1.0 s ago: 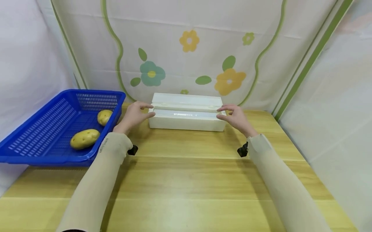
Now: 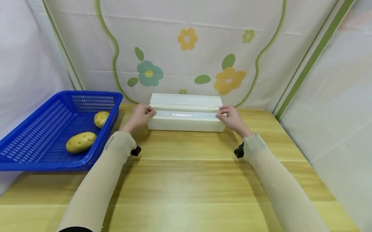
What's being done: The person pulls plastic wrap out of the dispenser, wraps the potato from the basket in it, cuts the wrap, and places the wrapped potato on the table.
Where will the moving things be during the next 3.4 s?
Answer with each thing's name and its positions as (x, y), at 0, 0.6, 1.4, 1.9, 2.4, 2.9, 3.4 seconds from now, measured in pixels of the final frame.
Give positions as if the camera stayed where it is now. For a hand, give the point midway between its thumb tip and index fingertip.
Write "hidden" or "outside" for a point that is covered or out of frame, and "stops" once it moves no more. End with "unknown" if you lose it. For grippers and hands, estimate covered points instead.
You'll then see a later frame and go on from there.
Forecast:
clear plastic wrap sheet: (186, 116) (187, 110) (187, 108) (186, 105) (187, 101) (187, 97) (187, 96)
left hand: (154, 113) (154, 102) (151, 95) (148, 89) (146, 82) (145, 75) (144, 71)
right hand: (218, 116) (219, 107) (223, 105) (224, 94) (226, 87) (229, 80) (232, 77)

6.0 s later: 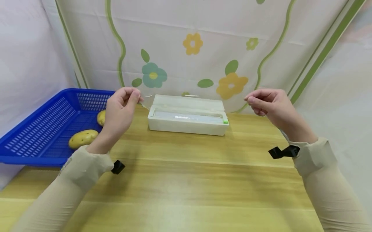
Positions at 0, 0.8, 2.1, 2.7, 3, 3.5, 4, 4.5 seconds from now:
clear plastic wrap sheet: (191, 106) (190, 134) (188, 147) (187, 149) stops
left hand: (139, 92) (141, 141) (141, 172) (142, 172) (142, 173) (142, 174) (143, 173) (142, 177)
right hand: (250, 101) (244, 151) (234, 177) (231, 179) (230, 180) (229, 180) stops

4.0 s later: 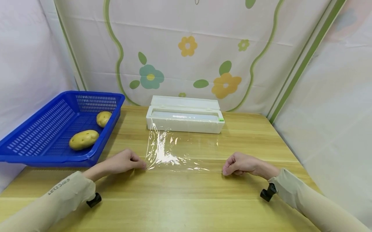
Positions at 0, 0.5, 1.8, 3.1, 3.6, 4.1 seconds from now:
left hand: (142, 170) (141, 174) (142, 175) (145, 161) (146, 133) (127, 117)
right hand: (226, 176) (225, 177) (224, 177) (224, 169) (224, 148) (230, 128)

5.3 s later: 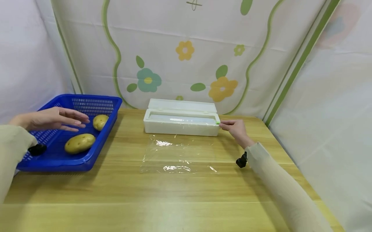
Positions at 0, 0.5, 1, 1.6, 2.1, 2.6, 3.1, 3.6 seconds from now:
large oblong yellow potato: (80, 143) (80, 143) (80, 143) (87, 141) (89, 140) (89, 137) (87, 131) (82, 118)
left hand: (79, 121) (79, 127) (81, 134) (83, 133) (82, 137) (80, 134) (79, 126) (72, 114)

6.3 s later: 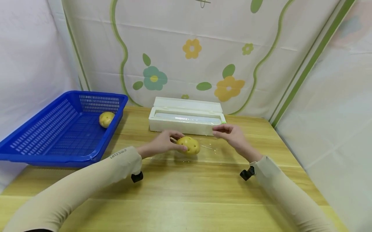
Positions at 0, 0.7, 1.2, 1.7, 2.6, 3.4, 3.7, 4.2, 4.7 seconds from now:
large oblong yellow potato: (188, 145) (190, 151) (187, 153) (186, 153) (186, 153) (186, 151) stops
left hand: (185, 145) (188, 150) (186, 154) (179, 152) (181, 155) (182, 154) (182, 152) (185, 151) (186, 152)
right hand: (214, 132) (203, 146) (200, 149) (201, 152) (193, 158) (192, 154) (193, 152) (191, 151) (189, 152)

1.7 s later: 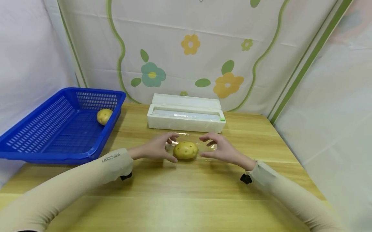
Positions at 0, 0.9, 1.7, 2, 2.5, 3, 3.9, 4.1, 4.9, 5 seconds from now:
left hand: (178, 149) (179, 153) (181, 151) (181, 150) (184, 149) (184, 149) (185, 152) (184, 152) (182, 143) (182, 142)
right hand: (200, 149) (192, 155) (191, 151) (191, 149) (190, 148) (187, 149) (190, 151) stops

